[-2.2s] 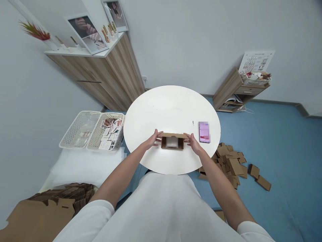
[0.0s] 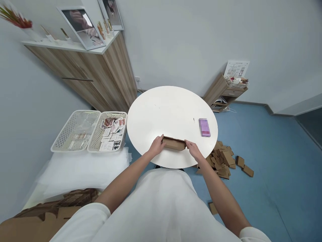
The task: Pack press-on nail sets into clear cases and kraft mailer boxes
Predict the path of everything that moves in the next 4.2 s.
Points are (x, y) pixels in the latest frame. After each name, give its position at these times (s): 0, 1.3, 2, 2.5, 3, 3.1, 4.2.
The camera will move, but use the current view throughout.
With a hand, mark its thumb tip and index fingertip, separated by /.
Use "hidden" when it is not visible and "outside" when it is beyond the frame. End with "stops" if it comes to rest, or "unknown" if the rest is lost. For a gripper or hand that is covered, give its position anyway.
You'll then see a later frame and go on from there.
kraft mailer box: (174, 144) (174, 145) (177, 148) (215, 155) (257, 160) (260, 157) hidden
left hand: (166, 143)/(165, 137) (165, 151)/(164, 144) (169, 152)/(167, 143) (211, 156)/(203, 145) (253, 158)/(246, 151) (249, 160)/(242, 152) (167, 150)/(166, 147)
right hand: (186, 141)/(183, 141) (183, 154)/(184, 146) (184, 153)/(186, 146) (222, 161)/(224, 158) (263, 173)/(269, 175) (259, 174)/(264, 176) (180, 150)/(178, 147)

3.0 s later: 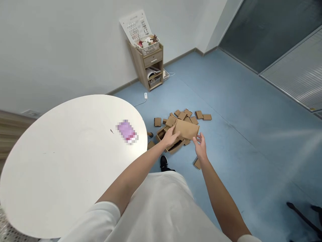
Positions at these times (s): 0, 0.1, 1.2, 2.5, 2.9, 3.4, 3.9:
left hand: (180, 133)/(176, 126) (178, 137)/(174, 129) (85, 209)/(86, 201) outside outside outside outside
right hand: (194, 139)/(201, 134) (192, 143)/(199, 137) (97, 198)/(99, 189) outside outside outside outside

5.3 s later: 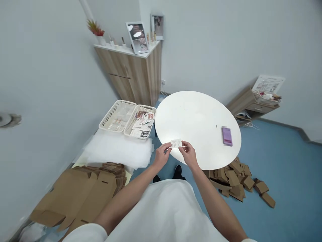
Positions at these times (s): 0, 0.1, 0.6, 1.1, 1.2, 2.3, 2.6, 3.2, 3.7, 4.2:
card of pink press-on nails: (176, 143) (181, 144) (199, 139) (207, 138) (209, 139) (209, 146) (202, 143) (195, 146) (181, 139) (167, 135)
left hand: (171, 149)/(173, 145) (176, 147)/(178, 145) (195, 138)/(193, 138) (205, 137)/(203, 138) (206, 137)/(204, 138) (206, 142)/(205, 143) (200, 142)/(197, 144) (190, 148)/(190, 145) (176, 142)/(177, 138) (164, 138)/(163, 134)
right hand: (180, 147)/(181, 142) (186, 146)/(186, 142) (206, 144)/(203, 138) (215, 138)/(211, 134) (216, 137)/(211, 134) (211, 139)/(207, 139) (211, 143)/(209, 140) (199, 151)/(198, 146) (185, 144)/(185, 138) (169, 139)/(171, 134)

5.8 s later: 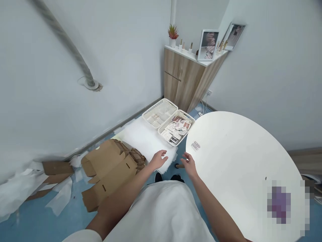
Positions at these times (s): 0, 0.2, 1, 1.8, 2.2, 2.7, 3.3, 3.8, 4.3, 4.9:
clear hinged plastic case: hidden hidden hidden (162, 117) (156, 123) (175, 159) (215, 180) (239, 184) (245, 191) (242, 192)
left hand: (168, 158)/(168, 152) (164, 150)/(163, 145) (164, 123)/(161, 120) (164, 121)/(161, 115) (157, 128)/(153, 123) (172, 156)/(171, 156) (206, 172)/(203, 170) (234, 183)/(228, 177) (243, 184)/(238, 179) (243, 184)/(236, 177)
right hand: (183, 159)/(184, 153) (172, 151)/(173, 147) (165, 120)/(166, 118) (164, 119)/(164, 116) (161, 126)/(159, 123) (178, 163)/(185, 155) (224, 188)/(226, 185) (249, 193)/(248, 189) (255, 198)/(252, 196) (251, 200)/(248, 200)

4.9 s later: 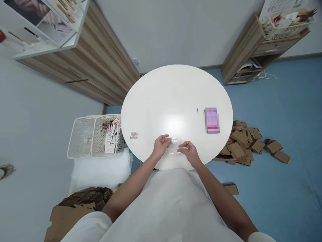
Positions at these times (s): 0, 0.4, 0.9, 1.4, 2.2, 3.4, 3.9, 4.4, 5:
clear hinged plastic case: (175, 146) (174, 150) (174, 150) (176, 147) (176, 147) (174, 142) (174, 141) (173, 137) (173, 135)
left hand: (170, 140)/(169, 136) (170, 142)/(170, 140) (173, 160)/(169, 139) (174, 158)/(170, 139) (175, 156)/(172, 140) (171, 152)/(168, 143) (171, 152)/(167, 144) (171, 151)/(168, 142) (171, 150)/(168, 140)
right hand: (181, 148)/(183, 146) (179, 161)/(177, 148) (179, 159)/(178, 146) (179, 158)/(178, 146) (181, 151)/(181, 142) (180, 150)/(181, 143) (179, 151)/(181, 144) (178, 149)/(178, 141) (176, 148)/(179, 139)

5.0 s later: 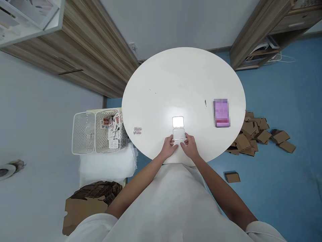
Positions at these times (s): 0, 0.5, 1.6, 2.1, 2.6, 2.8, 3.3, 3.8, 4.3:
card of pink press-on nails: (138, 130) (138, 130) (138, 132) (149, 138) (178, 135) (178, 135) (179, 134) (173, 142) (165, 158)
clear hinged plastic case: (179, 130) (178, 129) (178, 129) (178, 129) (178, 129) (178, 129) (178, 129) (173, 138) (166, 152)
left hand: (177, 145)/(173, 135) (151, 148)/(152, 142) (139, 136)/(137, 127) (149, 143)/(148, 131) (175, 143)/(174, 131) (176, 142)/(175, 130) (177, 142)/(173, 128) (169, 143)/(169, 137) (160, 157)/(162, 149)
right hand: (182, 143)/(185, 133) (178, 148)/(182, 139) (144, 136)/(146, 127) (155, 142)/(156, 130) (182, 142)/(182, 131) (182, 141)/(182, 130) (183, 141)/(184, 128) (178, 145)/(182, 135) (173, 148)/(172, 142)

